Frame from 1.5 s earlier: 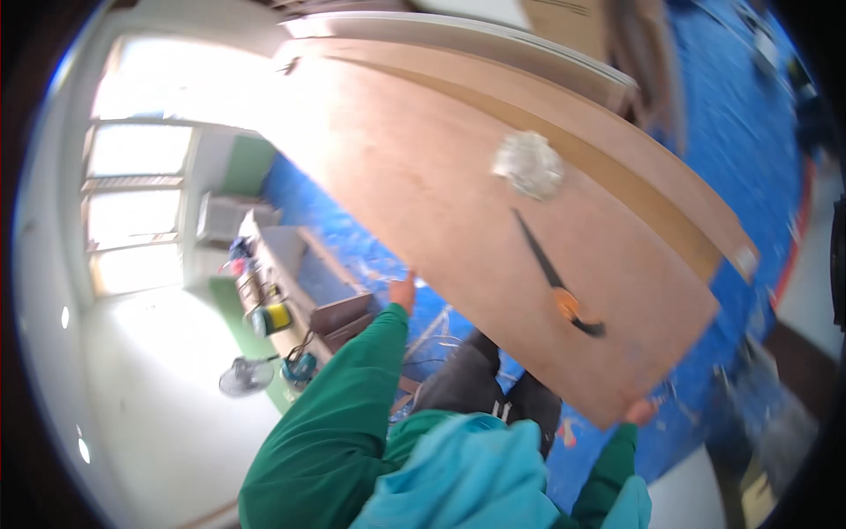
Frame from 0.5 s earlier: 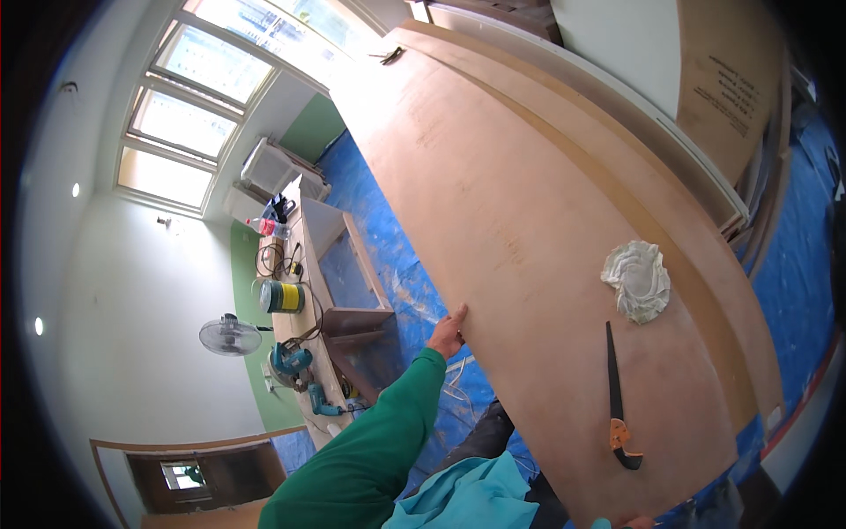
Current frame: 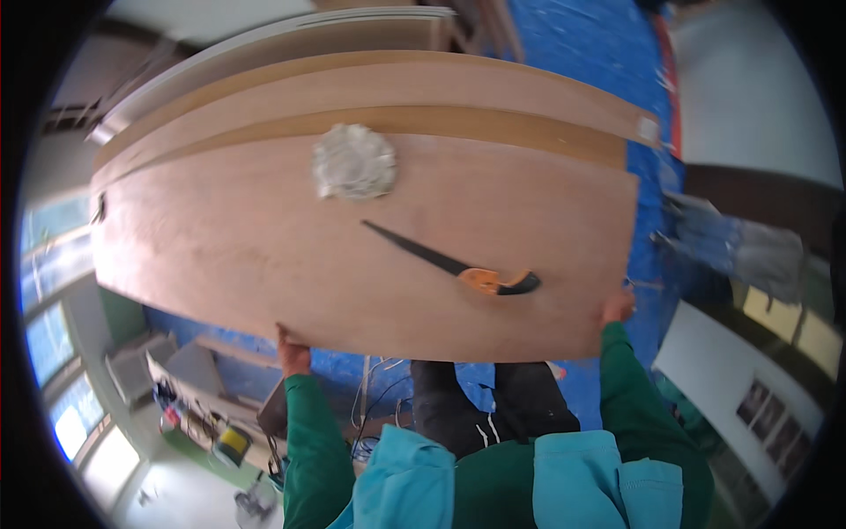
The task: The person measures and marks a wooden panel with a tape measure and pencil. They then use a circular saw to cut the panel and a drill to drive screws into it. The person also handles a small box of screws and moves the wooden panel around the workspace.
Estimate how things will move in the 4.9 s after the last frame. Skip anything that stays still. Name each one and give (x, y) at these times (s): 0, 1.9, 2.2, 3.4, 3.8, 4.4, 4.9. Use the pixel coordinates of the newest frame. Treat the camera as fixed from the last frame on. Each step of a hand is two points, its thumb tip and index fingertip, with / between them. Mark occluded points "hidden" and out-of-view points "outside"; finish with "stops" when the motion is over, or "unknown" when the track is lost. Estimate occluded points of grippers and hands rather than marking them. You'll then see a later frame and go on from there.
large plywood panel: (357, 251) (408, 256) (370, 257) (318, 253) stops
short orange pencil: hidden hidden (612, 324) (533, 234) (539, 233) (470, 364) (344, 491)
left hand: (283, 328)/(295, 319) (434, 315)/(386, 298) (416, 337)/(377, 325) (401, 404)/(399, 409) (398, 393)/(395, 392) (445, 393)/(452, 388) (345, 497)/(347, 484)
right hand: (636, 288)/(631, 291) (577, 340)/(567, 341) (609, 321)/(605, 326) (539, 241)/(546, 237) (543, 242)/(548, 238) (480, 377)/(476, 369) (421, 428)/(422, 416)

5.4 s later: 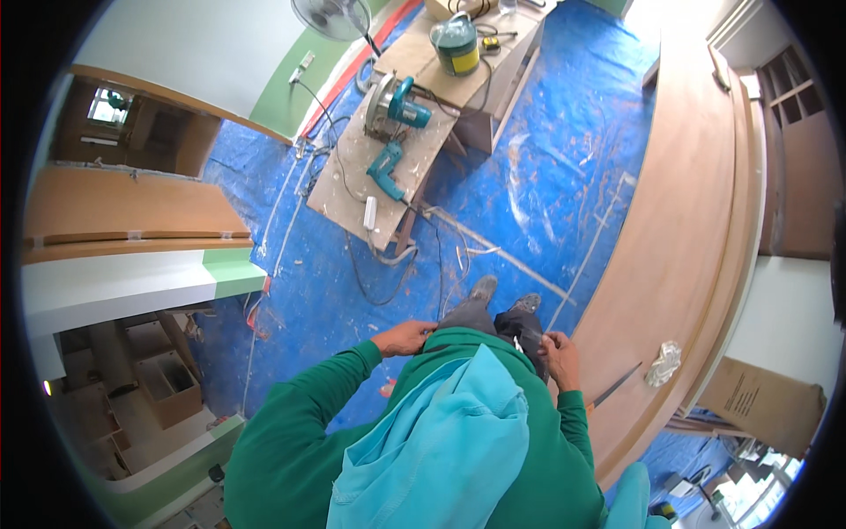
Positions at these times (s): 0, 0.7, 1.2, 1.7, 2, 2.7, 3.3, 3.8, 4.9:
teal electric drill: (385, 169) (385, 169) (385, 169) (385, 169) (385, 169) (385, 169) (383, 172) (380, 179) (450, 440)
left hand: (440, 339)/(444, 330) (467, 285)/(476, 275) (488, 233)/(494, 229) (501, 210)/(501, 212) (536, 258)/(536, 261) (540, 315)/(538, 311) (620, 328)/(624, 329) (599, 329)/(604, 327) (522, 474)/(502, 438)
right hand: (545, 338)/(544, 337) (582, 297)/(579, 301) (604, 222)/(605, 229) (593, 138)/(595, 145) (574, 138)/(574, 137) (486, 175)/(495, 172) (388, 199)/(405, 185) (399, 208)/(408, 189) (495, 257)/(494, 259)

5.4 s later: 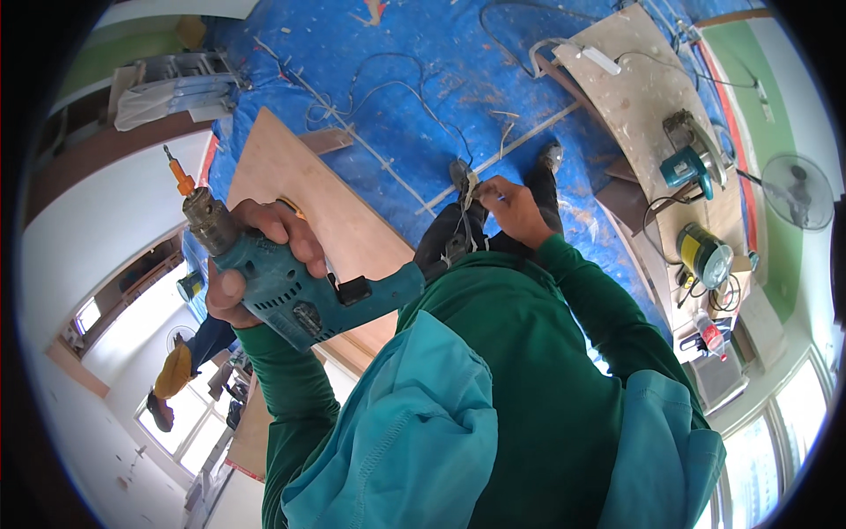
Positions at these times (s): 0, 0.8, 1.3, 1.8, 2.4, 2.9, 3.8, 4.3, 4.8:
teal electric drill: (284, 284) (276, 274) (306, 249) (317, 231) (346, 226) (393, 236) (295, 417) (301, 273) (395, 230)
metal chuck key: hidden (491, 211) (508, 187) hidden hidden hidden (473, 171) (504, 160) (521, 166)
beige strip of tie cord: (469, 189) hidden hidden (521, 147) (530, 145) (509, 109) (382, 89) (395, 141) (488, 123)
left hand: (227, 287)/(275, 230) (246, 279)/(289, 225) (275, 272)/(313, 219) (302, 262)/(342, 211) (345, 174)/(405, 128) (431, 175)/(477, 151) (316, 254)/(382, 203) (324, 196)/(379, 125) (444, 187)/(473, 118)
right hand: (485, 199)/(483, 185) (501, 215)/(505, 216) (516, 190)/(520, 190) (541, 158)/(531, 161) (564, 150)/(554, 163) (543, 84)/(504, 90) (467, 186)/(472, 174) (512, 174)/(511, 152) (530, 180)/(524, 153)

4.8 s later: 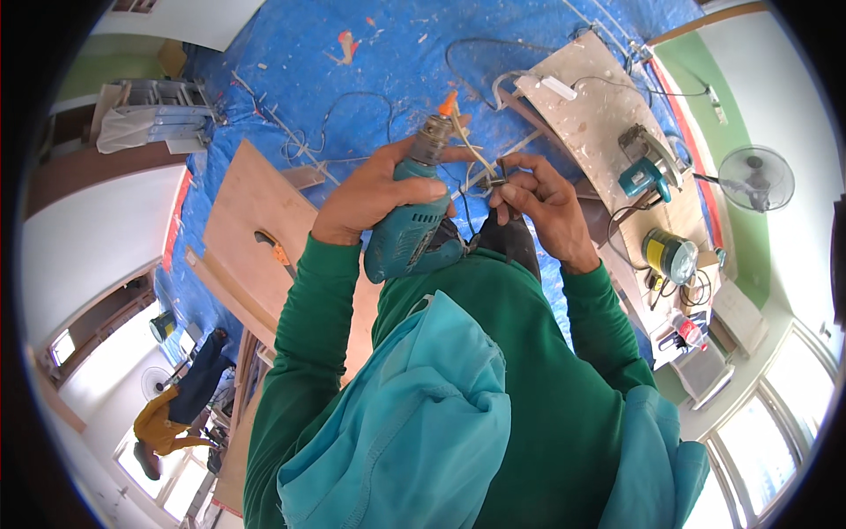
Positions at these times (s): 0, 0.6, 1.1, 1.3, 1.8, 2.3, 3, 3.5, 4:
teal electric drill: (410, 218) (433, 211) (440, 207) (432, 205) (430, 207) (438, 197) (433, 208) (415, 224) (431, 215)
metal chuck key: (498, 180) (486, 183) hidden hidden hidden hidden hidden (508, 209) (483, 167)
beige strip of tie cord: (471, 143) (493, 129) (497, 146) (490, 127) (479, 146) (475, 128) hidden hidden hidden
left hand: (439, 194)/(457, 139) (470, 194)/(488, 151) (467, 201)/(488, 165) (463, 196)/(476, 171) (459, 189)/(465, 177) (463, 180)/(473, 165) (435, 151)/(454, 172) (404, 162)/(426, 170) (406, 137)/(439, 153)
right hand: (507, 190)/(500, 169) (491, 198)/(500, 179) (483, 180)/(482, 161) (481, 177)/(477, 158) (518, 182)/(511, 181) (560, 159)/(550, 153) (518, 224)/(510, 202) (523, 209)/(510, 204) (495, 156)/(486, 157)

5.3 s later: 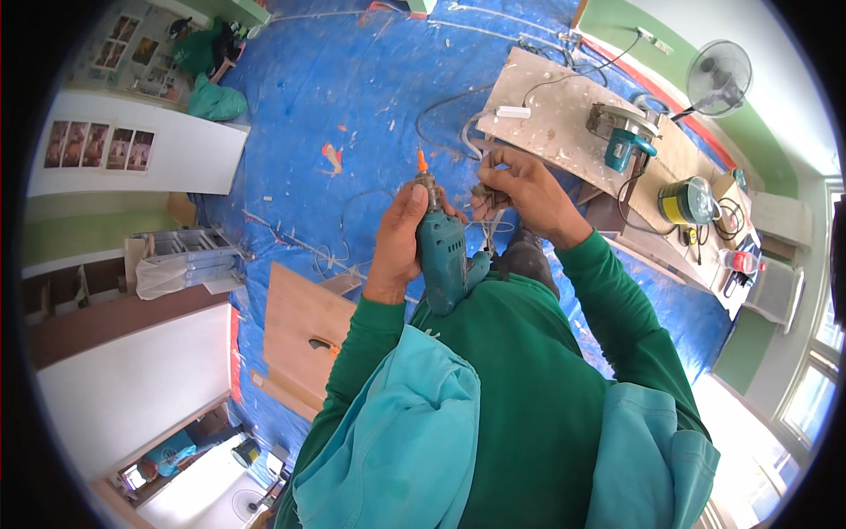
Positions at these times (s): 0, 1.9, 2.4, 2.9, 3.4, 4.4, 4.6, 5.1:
teal electric drill: (443, 251) (494, 251) (492, 248) (495, 240) stops
metal chuck key: (486, 196) hidden (503, 197) (520, 178) (541, 180) (528, 178) (521, 181) (512, 187)
left hand: (417, 188)/(438, 193) (477, 181)/(494, 190) (476, 177)/(505, 195) (481, 177)/(501, 193) (506, 191)/(517, 208) (485, 171)/(517, 207) (488, 169)/(515, 208) (491, 176)/(515, 206)
right hand: (484, 167)/(481, 177) (489, 162)/(492, 165) (514, 210)/(508, 199) (514, 189)/(507, 181) (536, 203)/(537, 201) (523, 178)/(521, 186) (521, 178)/(521, 185) (518, 195)/(518, 189)

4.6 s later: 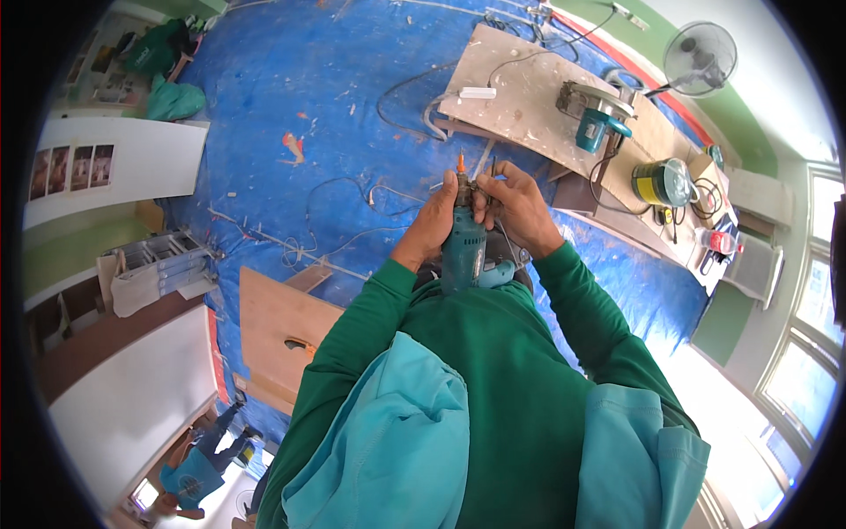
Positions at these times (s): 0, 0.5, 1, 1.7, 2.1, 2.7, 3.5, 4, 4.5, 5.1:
teal electric drill: (464, 245) (464, 244) (461, 229) (510, 144) (523, 135) (514, 145) (389, 256) (354, 282) (357, 250) (361, 242)
metal chuck key: (484, 180) (474, 185) (541, 181) (529, 124) hidden hidden hidden hidden (340, 185) (346, 169)
left hand: (447, 168)/(478, 207) (452, 173)/(479, 202) (443, 170)/(459, 190) (490, 115)/(501, 120) (521, 104)/(516, 106) (487, 111)/(510, 116) (323, 251)/(348, 227) (298, 273)/(320, 251) (295, 230)/(317, 210) (319, 211)/(336, 200)
right hand: (483, 177)/(484, 183) (481, 193)/(481, 187) (540, 174)/(541, 177) (533, 123)/(532, 126) (518, 88)/(519, 97) (516, 101)/(523, 115) (499, 110)/(495, 115) (424, 97)/(418, 100) (354, 180)/(309, 157) (352, 181)/(345, 170)

